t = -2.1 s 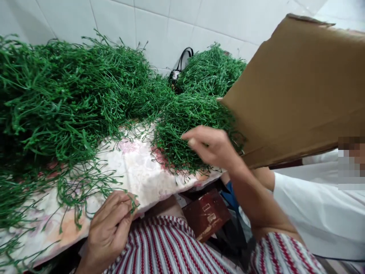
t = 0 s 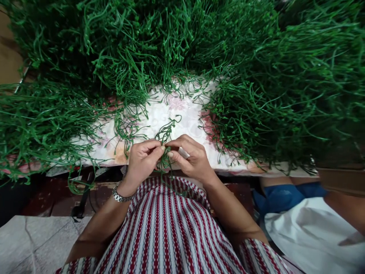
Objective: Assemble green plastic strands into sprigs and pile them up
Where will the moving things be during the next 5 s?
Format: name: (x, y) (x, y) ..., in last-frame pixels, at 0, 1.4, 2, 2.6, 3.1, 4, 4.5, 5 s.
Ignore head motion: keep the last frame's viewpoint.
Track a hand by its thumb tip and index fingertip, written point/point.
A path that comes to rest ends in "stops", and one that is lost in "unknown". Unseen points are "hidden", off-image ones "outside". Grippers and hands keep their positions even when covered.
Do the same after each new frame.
green plastic sprig: (165, 146) (167, 165) (169, 173) (169, 166) (173, 171) (157, 154) (161, 154) (173, 183)
left hand: (165, 147)/(162, 156) (169, 173)/(156, 176) (171, 183)/(160, 185) (173, 173)/(160, 177) (172, 185)/(160, 189) (160, 162)/(152, 171) (164, 160)/(159, 169) (162, 194)/(148, 199)
right hand: (170, 153)/(166, 146) (170, 176)/(176, 179) (177, 184)/(184, 187) (172, 181)/(181, 181) (178, 191)/(185, 192) (207, 133)/(200, 139) (164, 167)/(168, 167) (190, 203)/(204, 202)

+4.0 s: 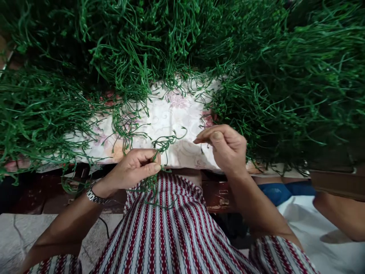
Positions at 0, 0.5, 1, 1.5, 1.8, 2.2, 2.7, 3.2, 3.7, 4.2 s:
green plastic sprig: (159, 155) (163, 154) (175, 184) (160, 147) (162, 148) (160, 151) (163, 155) (166, 157) (171, 160) (173, 163)
left hand: (163, 163)/(153, 172) (166, 161)/(160, 169) (164, 196)/(150, 201) (166, 151)/(162, 158) (171, 153)/(167, 159) (167, 154)/(162, 160) (168, 164)/(162, 164) (166, 165)/(163, 168) (170, 171)/(167, 173) (170, 175)/(162, 180)
right hand: (213, 134)/(204, 140) (166, 168)/(169, 167) (192, 206)/(206, 204) (182, 157)/(179, 159) (168, 173)/(161, 161) (167, 170)/(170, 166) (166, 172)/(170, 166) (167, 169)/(168, 164) (169, 172)/(172, 172) (172, 175)/(168, 175)

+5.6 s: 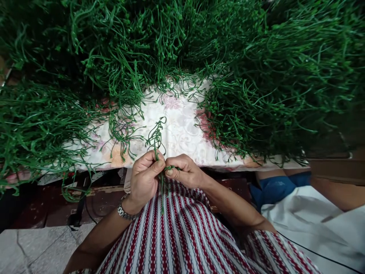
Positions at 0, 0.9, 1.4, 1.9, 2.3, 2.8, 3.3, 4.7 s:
green plastic sprig: (157, 151) (158, 138) (153, 132) (135, 134) (162, 143) (166, 156) stops
small clump of green plastic bits: (169, 168) (178, 140) (175, 151) (175, 175) (219, 135) (186, 157) (189, 151) (176, 156)
left hand: (165, 159)/(161, 164) (164, 139)/(158, 145) (162, 135)/(159, 142) (151, 130)/(146, 143) (159, 150)/(165, 153) (163, 162)/(167, 159) (159, 155)/(161, 157) (159, 152)/(163, 152)
right hand: (166, 173)/(176, 177) (171, 143)/(169, 148) (165, 150)/(164, 150) (170, 176)/(174, 180) (208, 138)/(203, 135) (177, 162)/(173, 157) (172, 164)/(176, 135) (166, 162)/(160, 147)

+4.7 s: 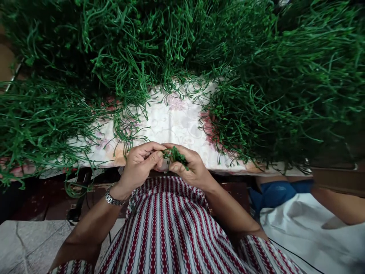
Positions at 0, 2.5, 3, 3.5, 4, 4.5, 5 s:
green plastic sprig: (127, 128) (127, 128) (151, 147) (174, 155) (164, 155) (165, 161) (164, 165)
right hand: (169, 164)/(164, 149) (169, 137)/(166, 132) (173, 145)/(173, 148) (194, 160)/(190, 159) (187, 168)/(180, 165) (170, 157)/(167, 151) (170, 161)/(168, 163)

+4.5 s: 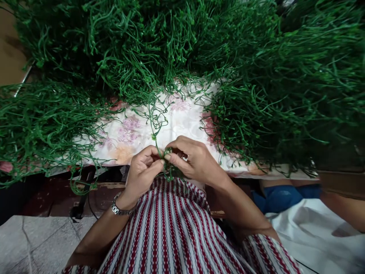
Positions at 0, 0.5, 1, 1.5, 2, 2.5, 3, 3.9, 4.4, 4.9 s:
green plastic sprig: (167, 160) (165, 164) (166, 164) (174, 145) (176, 139) (179, 134) (178, 138) (179, 139) (179, 140) (178, 136)
left hand: (163, 159)/(163, 158) (163, 162)/(163, 163) (166, 163)/(164, 166) (174, 133)/(170, 135) (177, 140)/(172, 140) (179, 127)/(175, 129) (180, 141)/(174, 142) (181, 129)/(175, 131) stops
right hand: (171, 156)/(169, 150) (171, 160)/(169, 162) (168, 166)/(168, 164) (175, 128)/(180, 137) (183, 140)/(187, 148) (179, 124)/(178, 128) (180, 141)/(186, 147) (177, 134)/(181, 141) (180, 138)/(184, 144) (178, 132)/(179, 135)

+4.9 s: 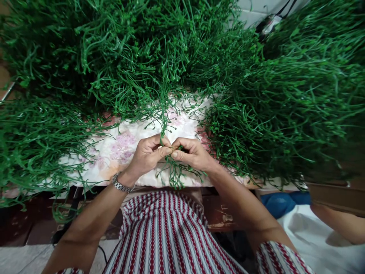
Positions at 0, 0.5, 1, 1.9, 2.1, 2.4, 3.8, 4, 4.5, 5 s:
green plastic sprig: (172, 160) (171, 156) (168, 156) (167, 157) (166, 157) (166, 159) (166, 161) stops
right hand: (172, 154)/(173, 154) (172, 149)/(172, 147) (172, 148)/(173, 148) (173, 150)/(170, 149) (172, 151)/(170, 148) (171, 154)/(177, 156) (166, 156)/(168, 156) (166, 153)/(164, 156) (168, 159)/(165, 161) (169, 158)/(171, 163)

